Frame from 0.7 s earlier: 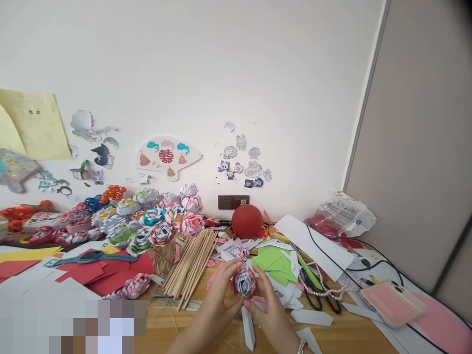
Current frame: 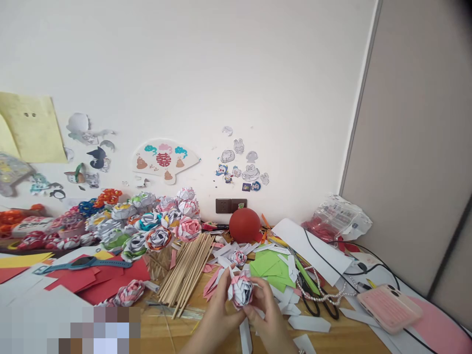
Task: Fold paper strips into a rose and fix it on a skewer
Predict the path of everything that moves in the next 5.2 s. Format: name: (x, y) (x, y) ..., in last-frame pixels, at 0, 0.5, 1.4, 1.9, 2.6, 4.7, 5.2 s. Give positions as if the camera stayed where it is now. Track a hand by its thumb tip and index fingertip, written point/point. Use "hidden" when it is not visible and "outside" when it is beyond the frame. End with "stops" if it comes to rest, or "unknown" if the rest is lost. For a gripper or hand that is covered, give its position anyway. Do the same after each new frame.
white and pink paper rose: (241, 290) (242, 303) (244, 303) (236, 293) (239, 295) hidden (234, 300)
left hand: (242, 308)/(235, 265) (245, 324)/(247, 276) (253, 311)/(246, 283) (243, 295)/(237, 275) (239, 305)/(242, 274) unknown
right hand: (247, 304)/(248, 280) (252, 288)/(249, 291) (255, 291)/(248, 298) (251, 295)/(243, 279) (250, 304)/(248, 293) unknown

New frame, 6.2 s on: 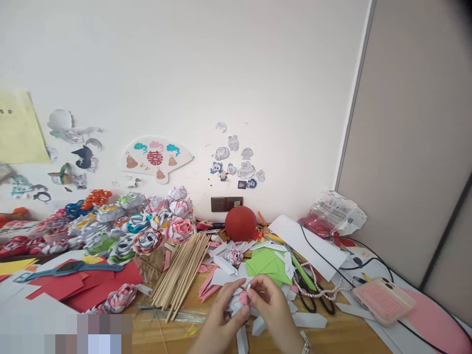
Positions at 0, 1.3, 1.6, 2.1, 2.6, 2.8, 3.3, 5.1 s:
white and pink paper rose: (240, 300) (244, 347) (244, 347) (236, 300) (238, 310) (237, 307) (228, 298) (227, 308)
left hand: (247, 305)/(249, 284) (248, 324)/(238, 322) (246, 324)/(237, 324) (241, 318)/(238, 280) (239, 320)/(247, 299) (237, 315)/(244, 297) (242, 310)/(234, 284) (242, 316)/(240, 304)
right hand: (246, 288)/(250, 289) (239, 325)/(244, 315) (242, 323)/(246, 317) (247, 288)/(248, 283) (241, 297)/(248, 303) (244, 289)/(242, 295) (248, 290)/(241, 282) (242, 317)/(232, 294)

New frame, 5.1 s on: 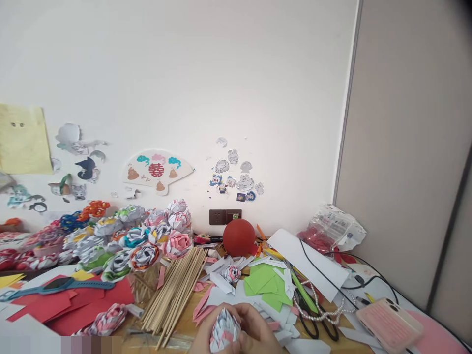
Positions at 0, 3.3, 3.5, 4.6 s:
white and pink paper rose: (224, 330) (222, 337) (223, 343) (222, 310)
right hand: (240, 342)/(230, 314) (244, 337)/(231, 313) (243, 336)/(233, 319) (243, 324)/(236, 318)

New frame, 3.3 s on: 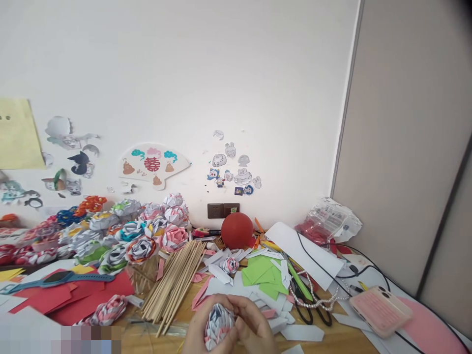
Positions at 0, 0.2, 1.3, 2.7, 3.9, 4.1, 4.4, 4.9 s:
white and pink paper rose: (219, 326) (220, 332) (220, 301) (216, 312) (208, 315) (209, 315) (219, 297) (221, 305)
wooden skewer: hidden hidden hidden hidden (274, 283) (265, 309) (253, 314) (262, 312)
right hand: (240, 326)/(228, 303) (239, 325)/(230, 309) (239, 314)/(233, 308) (244, 328)/(231, 325) (268, 282)/(258, 279) (250, 297)/(242, 297) (240, 314)/(229, 311) (245, 315)/(230, 310)

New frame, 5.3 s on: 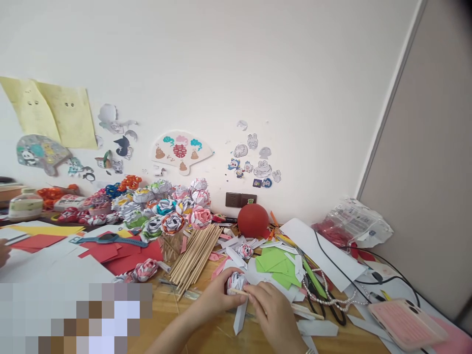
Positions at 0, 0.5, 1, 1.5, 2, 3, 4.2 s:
white and pink paper rose: (237, 284) (225, 284) (224, 286) (222, 289) (235, 286) (245, 297) (248, 302)
wooden skewer: (277, 304) (306, 308) (298, 307) (275, 305) (279, 304) (292, 317) (301, 318)
left hand: (247, 301)/(245, 276) (230, 283)/(233, 261) (233, 296)/(241, 282) (221, 313)/(230, 276) (238, 301)/(241, 273) (239, 310)/(253, 275) (241, 310)/(257, 275)
right hand: (253, 294)/(243, 289) (278, 288)/(263, 273) (279, 285)/(263, 275) (256, 290)/(249, 291) (255, 293)/(248, 288) (257, 288)/(250, 290) (261, 295)/(251, 286)

